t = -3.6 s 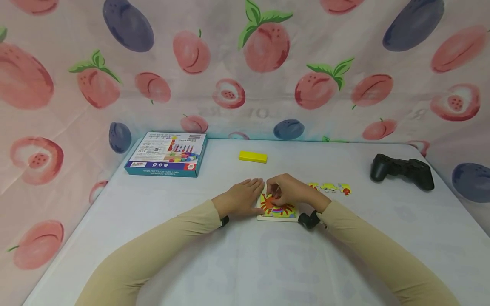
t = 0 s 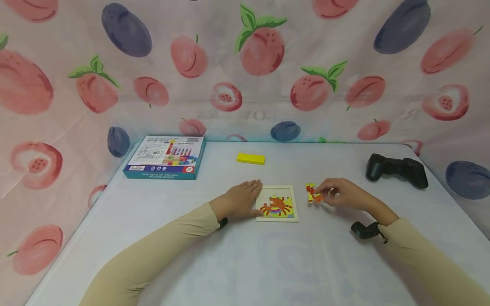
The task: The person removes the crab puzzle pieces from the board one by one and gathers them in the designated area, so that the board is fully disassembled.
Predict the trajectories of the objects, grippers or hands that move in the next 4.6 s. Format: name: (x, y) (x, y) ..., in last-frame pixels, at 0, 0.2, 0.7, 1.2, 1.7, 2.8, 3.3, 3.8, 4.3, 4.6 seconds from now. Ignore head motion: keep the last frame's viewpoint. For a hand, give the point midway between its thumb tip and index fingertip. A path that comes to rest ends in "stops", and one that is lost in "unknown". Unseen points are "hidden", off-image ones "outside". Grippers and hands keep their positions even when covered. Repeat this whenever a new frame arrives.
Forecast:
right hand: (319, 197) (319, 199) (319, 203) (318, 201) (317, 199) (277, 200) stops

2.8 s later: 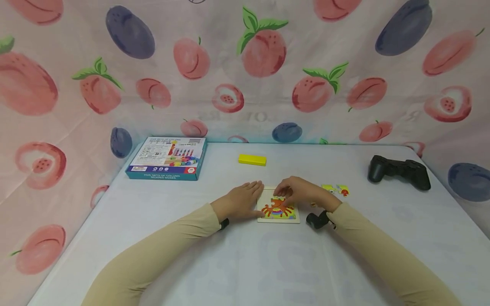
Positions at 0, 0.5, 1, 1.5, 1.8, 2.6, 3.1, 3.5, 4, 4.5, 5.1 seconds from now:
orange crab body puzzle piece: (278, 203) (278, 202) (278, 202) (278, 202) (279, 202) (278, 201) (300, 196) (331, 197) (331, 201) (330, 201) (332, 206)
right hand: (279, 201) (279, 201) (280, 200) (279, 200) (280, 199) (280, 197) (302, 192) (333, 193) (333, 197) (334, 201) (298, 199)

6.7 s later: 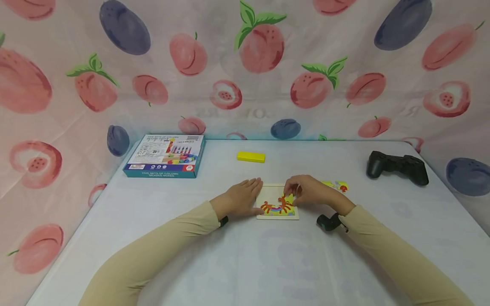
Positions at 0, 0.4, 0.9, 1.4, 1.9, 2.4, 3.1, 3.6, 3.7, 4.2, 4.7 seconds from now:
yellow puzzle piece with crab arm: (287, 200) (287, 200) (287, 199) (286, 199) (285, 198) (289, 195) (332, 190) (347, 195) stops
right hand: (289, 201) (289, 201) (289, 197) (287, 197) (288, 200) (293, 195) (336, 191) (352, 196) stops

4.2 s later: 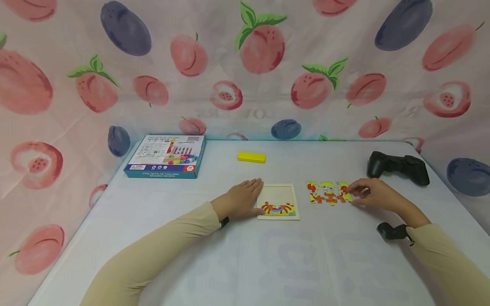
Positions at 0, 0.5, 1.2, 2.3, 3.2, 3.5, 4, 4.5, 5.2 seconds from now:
crab legs corner puzzle piece: (267, 208) (267, 208) (267, 208) (268, 208) (271, 207) (271, 206) (283, 201) (316, 202) (319, 208)
right hand: (350, 198) (351, 199) (351, 199) (272, 208) (273, 206) (276, 207) (288, 202) (321, 204) (323, 211)

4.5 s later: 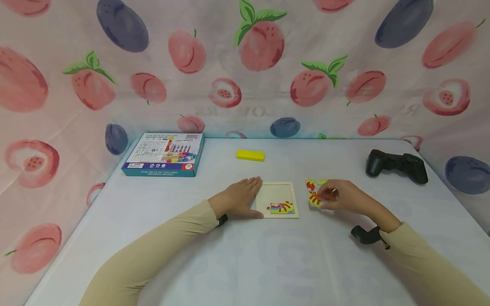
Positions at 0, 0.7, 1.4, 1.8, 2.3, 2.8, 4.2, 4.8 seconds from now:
crab legs corner puzzle piece: (315, 200) (318, 207) (317, 208) stops
rainbow striped puzzle piece: (276, 208) (276, 208) (276, 208) (276, 208) (275, 208) (276, 209) (287, 205) (333, 207)
right hand: (320, 202) (322, 209) (315, 208) (285, 207) (280, 209) (281, 209) (294, 203) (338, 205)

